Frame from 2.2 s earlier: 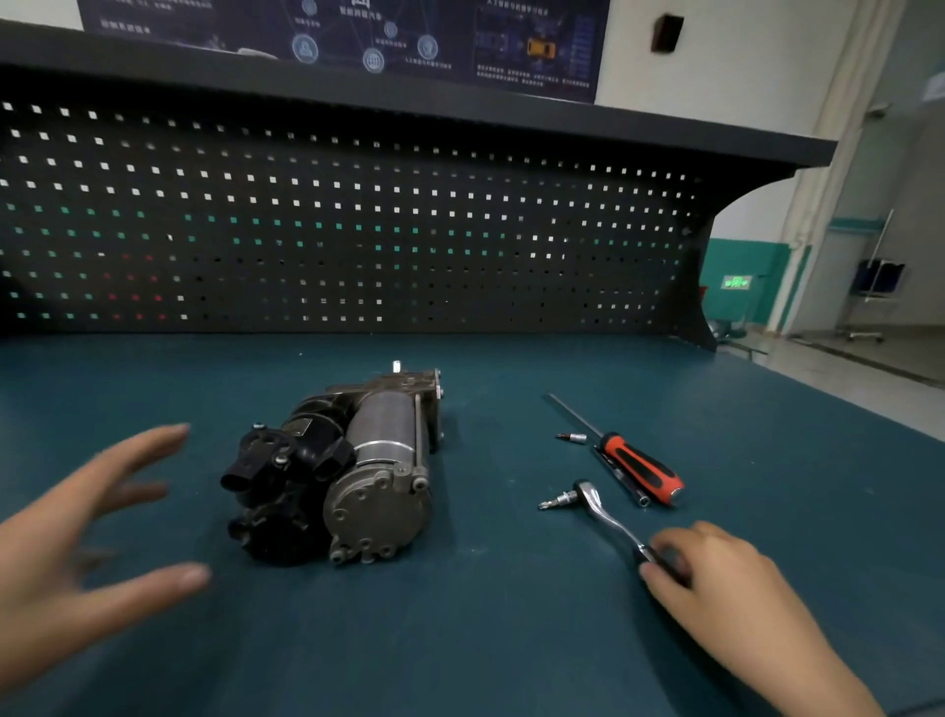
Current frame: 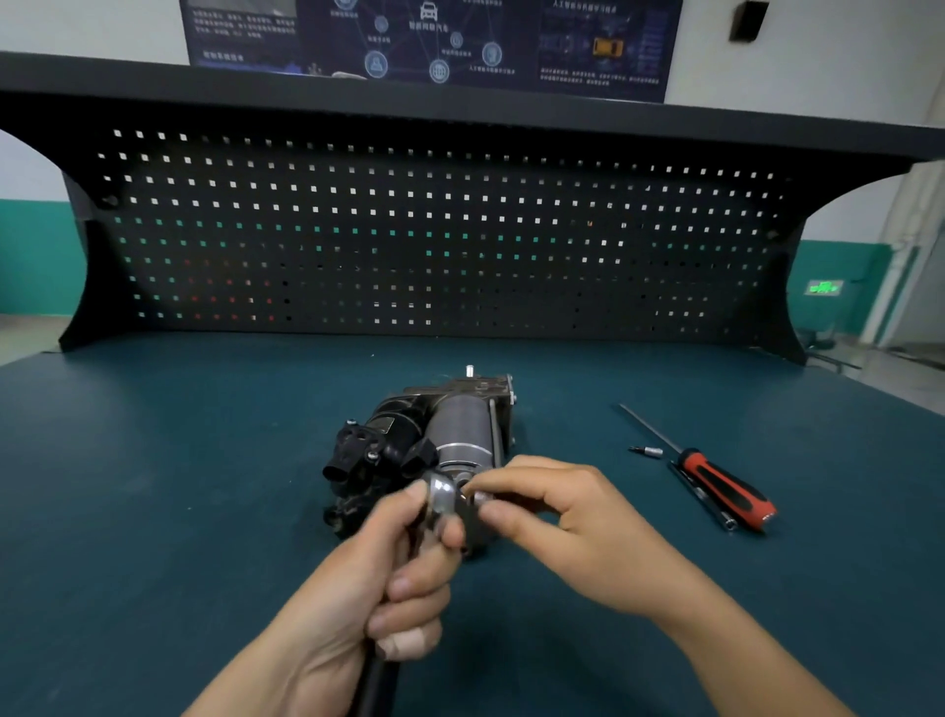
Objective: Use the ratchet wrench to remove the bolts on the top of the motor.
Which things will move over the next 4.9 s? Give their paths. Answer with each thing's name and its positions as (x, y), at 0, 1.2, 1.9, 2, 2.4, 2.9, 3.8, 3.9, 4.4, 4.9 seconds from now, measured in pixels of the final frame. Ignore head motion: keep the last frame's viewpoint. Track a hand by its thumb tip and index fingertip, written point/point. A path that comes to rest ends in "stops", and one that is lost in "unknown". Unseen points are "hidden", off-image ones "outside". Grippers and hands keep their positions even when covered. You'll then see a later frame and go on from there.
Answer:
ratchet wrench with black handle: (402, 599) (353, 573) (371, 584) (378, 581) (380, 581) (385, 583) (395, 595) stops
short silver bit socket: (478, 498) hidden (635, 499) stops
silver bit socket with black tip: (647, 451) hidden (434, 425) (401, 436) (397, 429) (403, 444) (435, 463) (435, 464) (430, 454) (429, 465)
left hand: (422, 467)/(439, 537) (404, 444)/(480, 456) (347, 434)/(387, 483) (342, 432)/(386, 480) (327, 425)/(368, 486) (339, 432)/(389, 501) (381, 443)/(420, 506) (380, 443)/(420, 510) (366, 439)/(414, 508) (378, 446)/(428, 513)
right hand: (481, 507)/(452, 496) (655, 441)/(645, 437) (442, 433)/(450, 421) (415, 448)/(426, 432) (417, 435)/(443, 419) (428, 452)/(458, 438) (436, 480)/(422, 452) (438, 481)/(424, 453) (447, 452)/(427, 452) (443, 454)/(425, 459)

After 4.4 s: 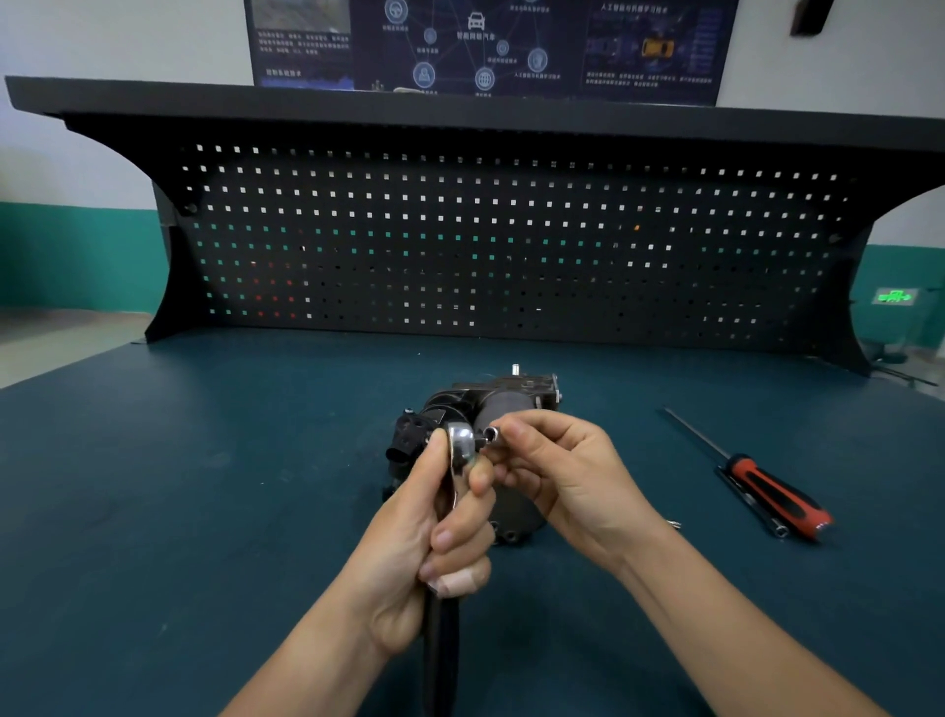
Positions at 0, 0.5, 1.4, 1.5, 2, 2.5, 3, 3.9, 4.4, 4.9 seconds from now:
ratchet wrench with black handle: (443, 577) (444, 577) (458, 570) (465, 573) (419, 567) (277, 453) (337, 373) (377, 346) (362, 347) (350, 354)
short silver bit socket: (673, 523) (673, 523) (673, 523) (721, 594) (672, 478) (640, 442) stops
silver bit socket with black tip: (493, 435) (493, 443) (494, 444) (509, 450) (468, 445) (369, 385) (406, 404) (435, 389) stops
left hand: (433, 421)/(478, 483) (444, 428)/(490, 489) (446, 418)/(484, 467) (463, 415)/(500, 473) (421, 428)/(450, 470) (360, 365)/(357, 395) (409, 387)/(394, 388) (429, 381)/(440, 366) (402, 373)/(405, 357) (369, 355)/(376, 361)
right hand: (506, 436)/(486, 436) (503, 437)/(485, 443) (696, 635)/(668, 588) (706, 604)/(674, 588) (684, 475)/(670, 469) (487, 484)/(477, 426) (515, 459)/(506, 420) (428, 366)/(425, 356) (430, 358)/(424, 366) (429, 370)/(418, 363)

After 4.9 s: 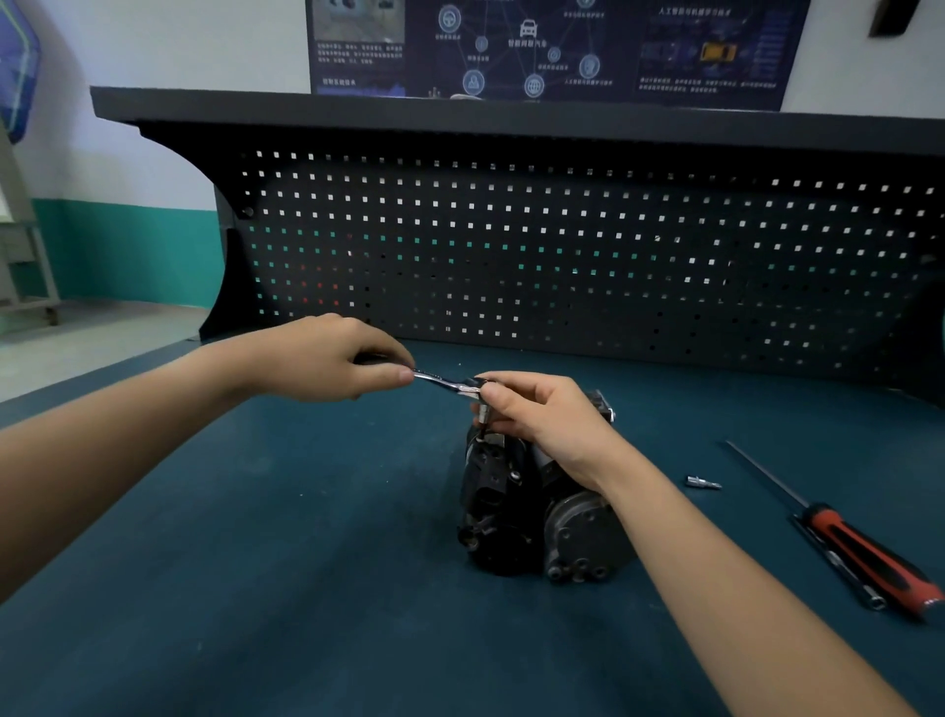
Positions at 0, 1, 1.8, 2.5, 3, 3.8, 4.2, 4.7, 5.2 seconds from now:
ratchet wrench with black handle: (399, 370) (391, 387) (429, 400) (410, 367) (457, 406) (418, 371) (471, 417) (417, 362) (436, 397)
silver bit socket with black tip: (483, 414) (482, 414) (493, 415) (491, 413) (501, 417) (496, 417) (519, 423) (489, 410) (498, 421)
left hand: (417, 372)/(424, 378) (409, 344)/(351, 391) (463, 425)/(447, 386) (421, 346)/(389, 362) (426, 428)/(449, 377) (359, 304)/(383, 339) (431, 385)/(448, 403) (387, 324)/(388, 340) (391, 356)/(410, 378)
right hand: (479, 391)/(468, 383) (466, 428)/(464, 434) (470, 426)/(470, 443) (470, 427)/(469, 442) (471, 434)/(475, 434) (488, 486)/(486, 438) (489, 484)/(491, 457) (490, 419)/(473, 418) (492, 425)/(477, 422)

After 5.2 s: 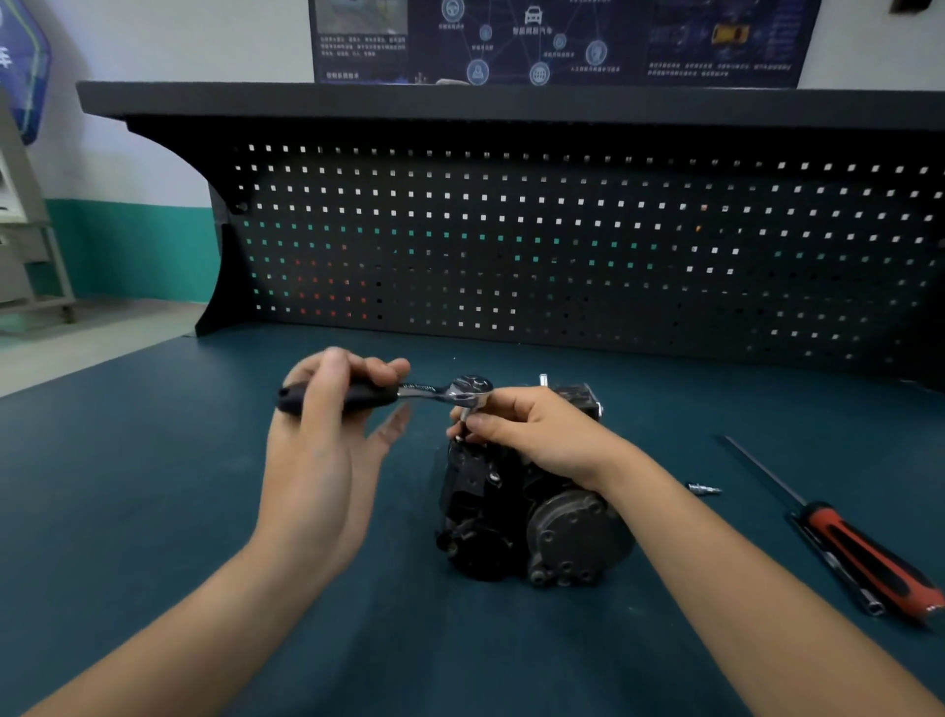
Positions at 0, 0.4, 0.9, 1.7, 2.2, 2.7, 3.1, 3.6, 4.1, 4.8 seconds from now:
ratchet wrench with black handle: (393, 392) (383, 363) (386, 359) (422, 352) (374, 392) (428, 353) (374, 370) (386, 358) (370, 378) (404, 357)
left hand: (345, 349)/(362, 373) (322, 312)/(353, 334) (336, 314)/(354, 332) (403, 318)/(406, 325) (315, 364)/(325, 366) (401, 319)/(423, 332) (321, 333)/(336, 340) (365, 330)/(382, 335) (332, 353)/(333, 361) (369, 317)/(370, 326)
right hand: (467, 421)/(451, 418) (456, 417)/(447, 425) (449, 415)/(436, 418) (454, 413)/(443, 417) (454, 414)/(441, 413) (456, 413)/(442, 417) (458, 411)/(442, 414) (449, 419)/(438, 419) (458, 414)/(442, 415) (456, 410)/(441, 417)

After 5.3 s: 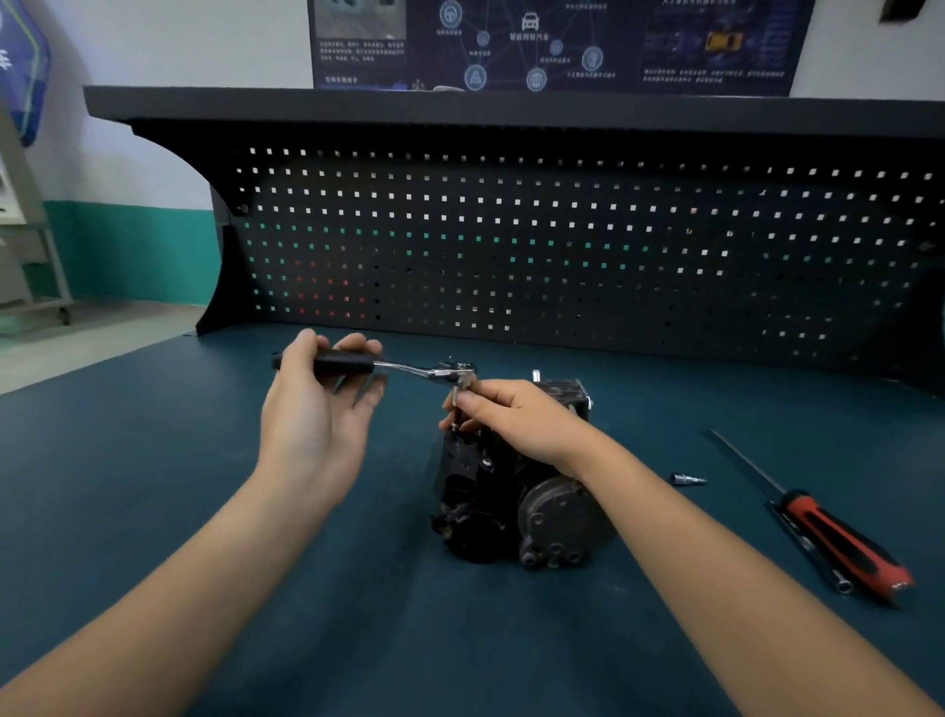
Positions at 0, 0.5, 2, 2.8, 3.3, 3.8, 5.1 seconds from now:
ratchet wrench with black handle: (375, 364) (380, 355) (362, 373) (379, 385) (382, 343) (389, 338) (384, 373)
left hand: (312, 328)/(322, 344) (340, 308)/(338, 329) (303, 355)/(325, 361) (332, 371)/(332, 368) (333, 305)/(351, 316) (351, 299)/(363, 312) (333, 344)/(326, 348)
right hand: (450, 393)/(437, 408) (447, 405)/(435, 412) (448, 399)/(435, 418) (452, 412)/(436, 403) (458, 395)/(446, 407) (454, 403)/(447, 410) (448, 418)/(440, 417)

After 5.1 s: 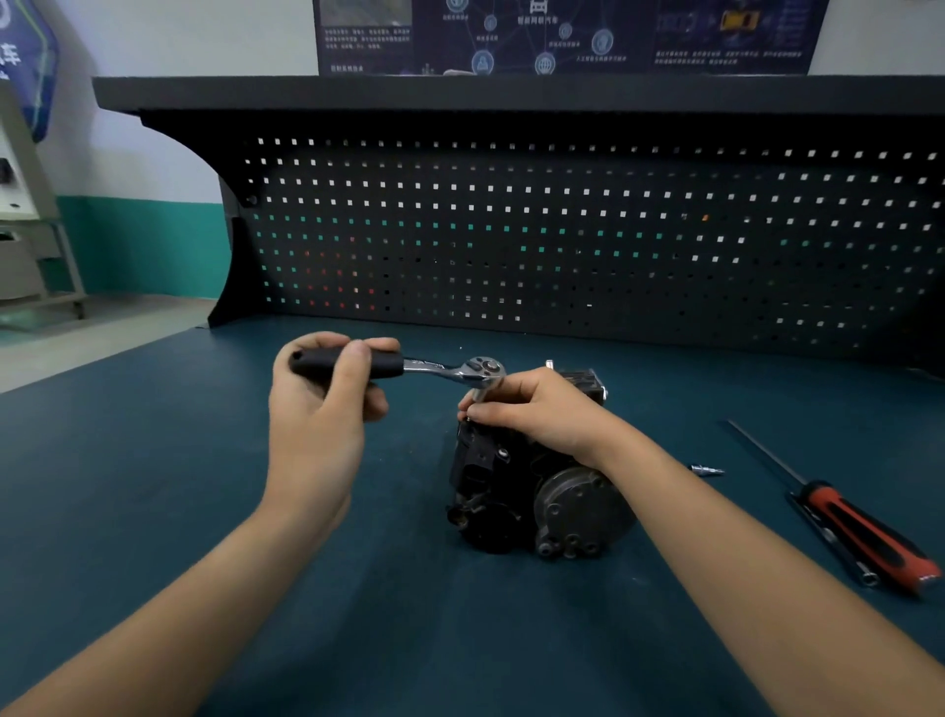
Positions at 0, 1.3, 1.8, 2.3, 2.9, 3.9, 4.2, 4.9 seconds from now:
ratchet wrench with black handle: (399, 364) (418, 334) (398, 367) (424, 335) (411, 332) (453, 376) (392, 340) (427, 363)
left hand: (347, 334)/(341, 338) (395, 308)/(407, 318) (364, 342)/(345, 321) (414, 308)/(420, 313) (394, 301)/(368, 279) (410, 395)/(426, 363) (319, 317)/(349, 304) (360, 366)/(383, 343)
right hand: (462, 408)/(455, 408) (467, 396)/(455, 402) (465, 401)/(455, 404) (469, 399)/(457, 412) (464, 402)/(455, 408) (458, 386)/(448, 402) stops

